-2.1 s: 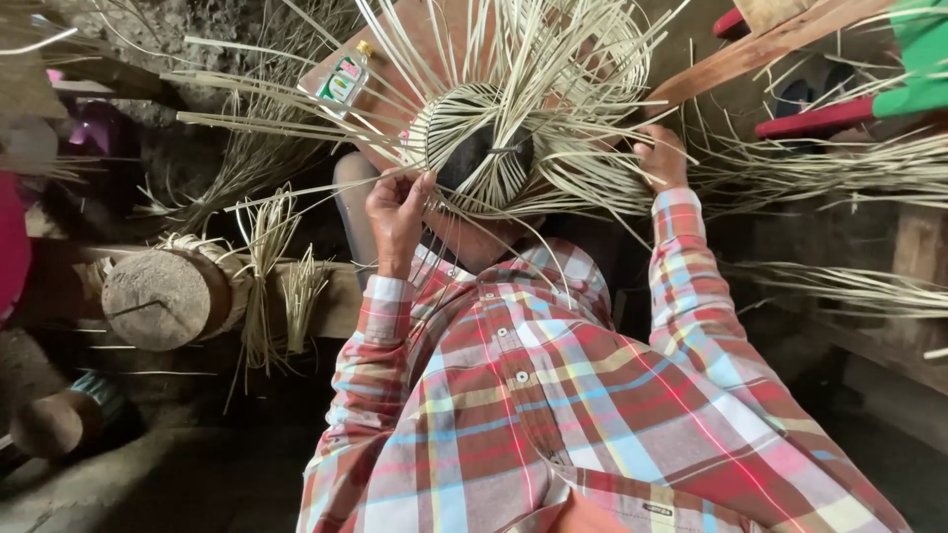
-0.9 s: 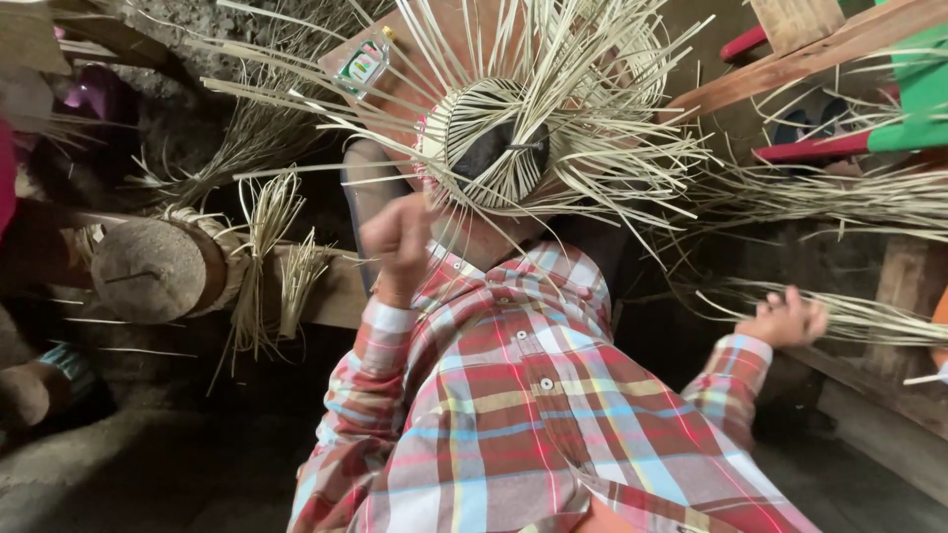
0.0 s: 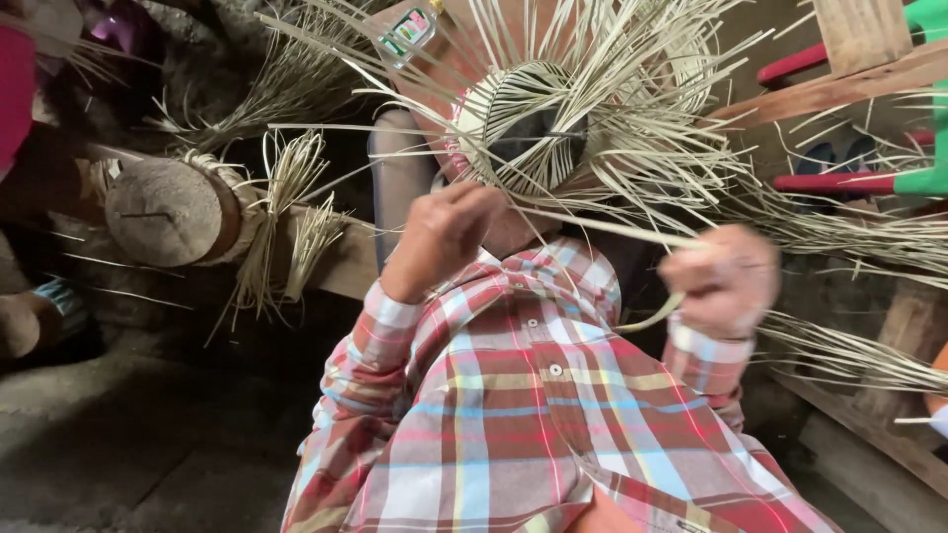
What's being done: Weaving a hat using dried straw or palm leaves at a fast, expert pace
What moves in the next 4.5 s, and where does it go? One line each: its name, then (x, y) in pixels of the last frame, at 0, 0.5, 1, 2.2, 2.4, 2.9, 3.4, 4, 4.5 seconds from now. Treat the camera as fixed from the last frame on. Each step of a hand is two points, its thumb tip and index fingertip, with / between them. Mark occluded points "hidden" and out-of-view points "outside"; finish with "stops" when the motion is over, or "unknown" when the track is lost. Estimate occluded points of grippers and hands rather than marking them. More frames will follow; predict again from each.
partly woven straw hat: (518, 127) (514, 126) (500, 124) (492, 130) (494, 131) (489, 129) (477, 131) (482, 128) (498, 121)
single pale straw strand: (615, 228) (529, 228) (513, 217) (521, 227) (520, 221) (512, 211) (503, 201) stops
left hand: (489, 216)/(506, 203) (456, 215)/(458, 216) (425, 198)/(425, 201) (442, 189)/(438, 186) (452, 181)/(457, 180) (426, 201)/(429, 206) (407, 223)/(409, 226) (458, 158)/(451, 165) (467, 147)/(469, 143)
right hand: (705, 265)/(701, 276) (908, 207)/(883, 193) (495, 156)/(496, 159) (483, 130)/(486, 125) (484, 131)/(485, 124) (480, 130)/(477, 121) (479, 128)/(476, 123) (478, 127)/(479, 122) (508, 106)/(512, 100)

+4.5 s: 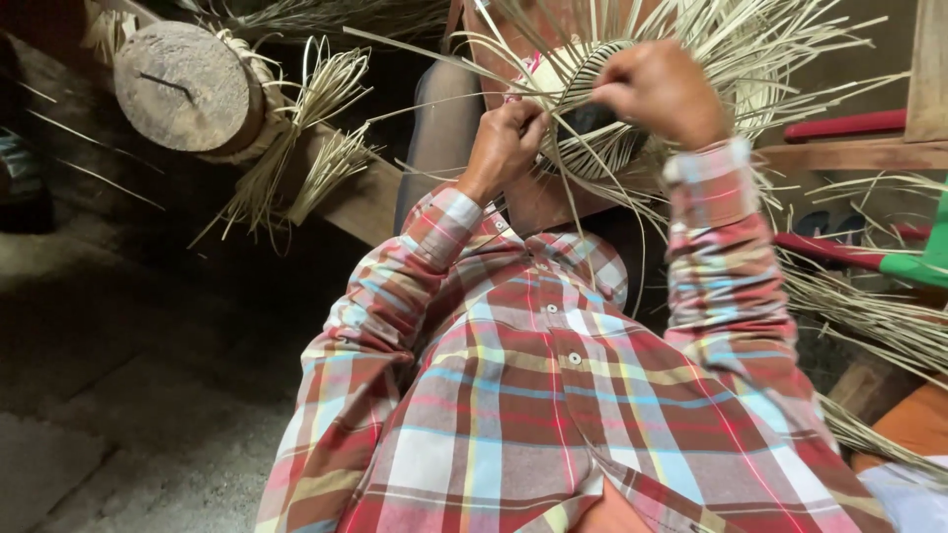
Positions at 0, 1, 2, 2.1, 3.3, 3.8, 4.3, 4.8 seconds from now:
partly woven straw hat: (587, 104) (589, 108) (590, 105) (590, 105) (594, 106) (609, 111) (619, 127) (626, 121)
single pale straw strand: hidden hidden hidden hidden (583, 245) (594, 192) (629, 229) (639, 237)
left hand: (543, 121)/(544, 118) (540, 123)/(546, 115) (544, 130)/(550, 119) (546, 128)/(552, 116) (546, 115)/(544, 123) (555, 111)/(545, 132) (571, 118)/(568, 120) (580, 116)/(574, 121)
right hand: (598, 91)/(604, 87) (568, 133)/(561, 107) (557, 112)/(559, 111) (559, 110)/(560, 111) (568, 136)/(580, 134) (603, 205)/(602, 188) (649, 276)/(647, 269) (663, 285)/(660, 281)

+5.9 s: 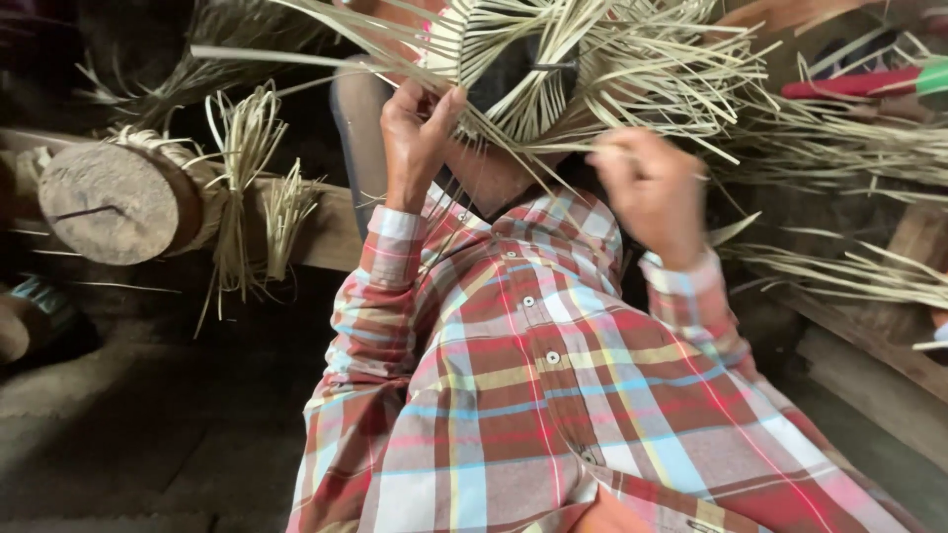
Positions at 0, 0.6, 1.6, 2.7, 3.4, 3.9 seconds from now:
partly woven straw hat: (511, 62) (494, 65) (457, 76) (457, 76) (476, 62) (477, 65)
single pale straw strand: (555, 148) (393, 179) (323, 210) (298, 167) (306, 206) (306, 206)
left hand: (459, 93)/(453, 97) (482, 175)/(483, 173) (322, 289)/(325, 289) (295, 196)/(292, 191) (443, 91)/(439, 93) (447, 96)/(427, 74)
right hand: (605, 158)/(602, 149) (491, 167)/(477, 138) (559, 90)/(559, 75) (534, 104)/(532, 96) (455, 101)/(431, 83) (440, 85)/(442, 81)

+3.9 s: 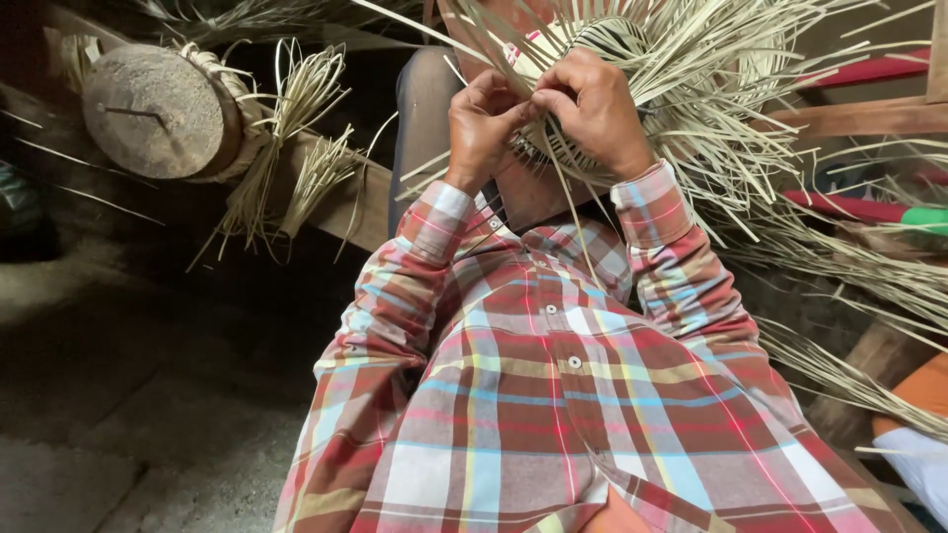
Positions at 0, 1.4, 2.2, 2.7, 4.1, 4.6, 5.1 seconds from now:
left hand: (535, 109)/(524, 84) (523, 108)/(522, 113) (518, 110)/(521, 105) (522, 116)/(528, 100) (530, 107)/(523, 120) (530, 103)/(530, 114) (525, 103)/(532, 102)
right hand: (540, 96)/(542, 94) (552, 120)/(542, 99) (534, 85)/(530, 83) (532, 90)/(535, 87) (554, 116)/(545, 100) (526, 75)/(525, 73) (544, 88)/(540, 90)

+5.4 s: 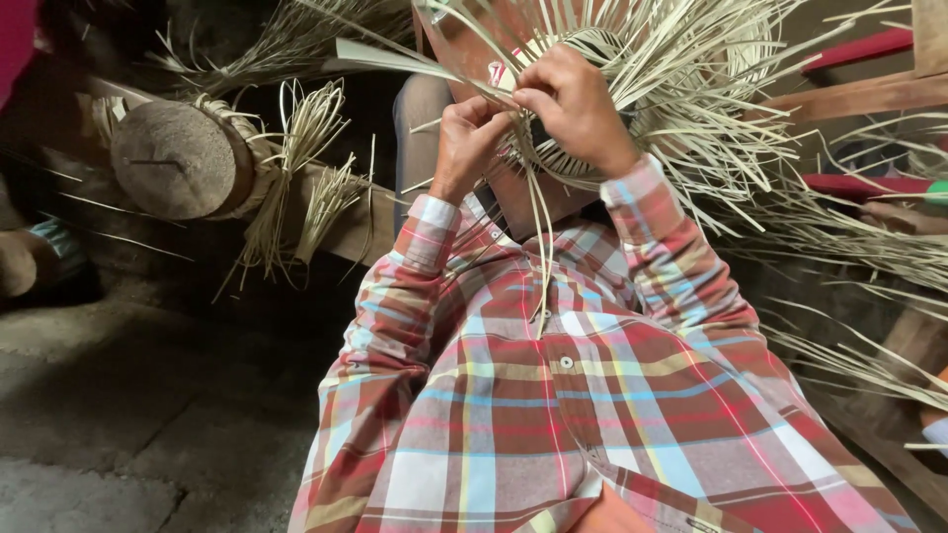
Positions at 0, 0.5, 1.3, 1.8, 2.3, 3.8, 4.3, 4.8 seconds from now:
right hand: (518, 97)/(525, 98) (571, 125)/(586, 91) (553, 116)/(553, 122) (548, 59)/(530, 64) (524, 110)/(520, 95) (547, 145)/(534, 113) (514, 102)/(514, 95) (523, 116)/(522, 112)

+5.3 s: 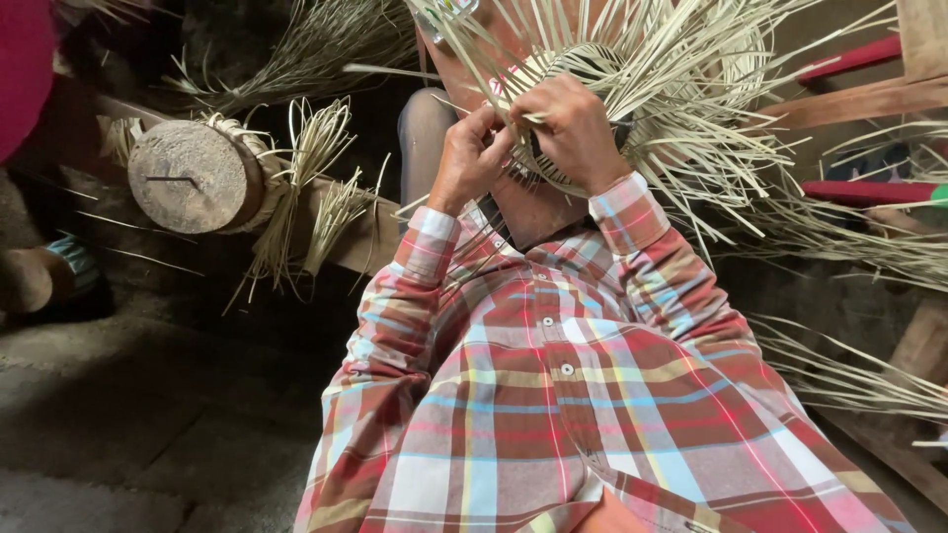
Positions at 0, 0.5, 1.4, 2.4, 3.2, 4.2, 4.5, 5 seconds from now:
right hand: (520, 118)/(515, 114) (516, 118)/(516, 105) (521, 97)/(526, 104) (521, 115)/(520, 111) (571, 133)/(566, 114) (519, 43)/(512, 33) (531, 105)/(526, 101) (517, 116)/(520, 107)

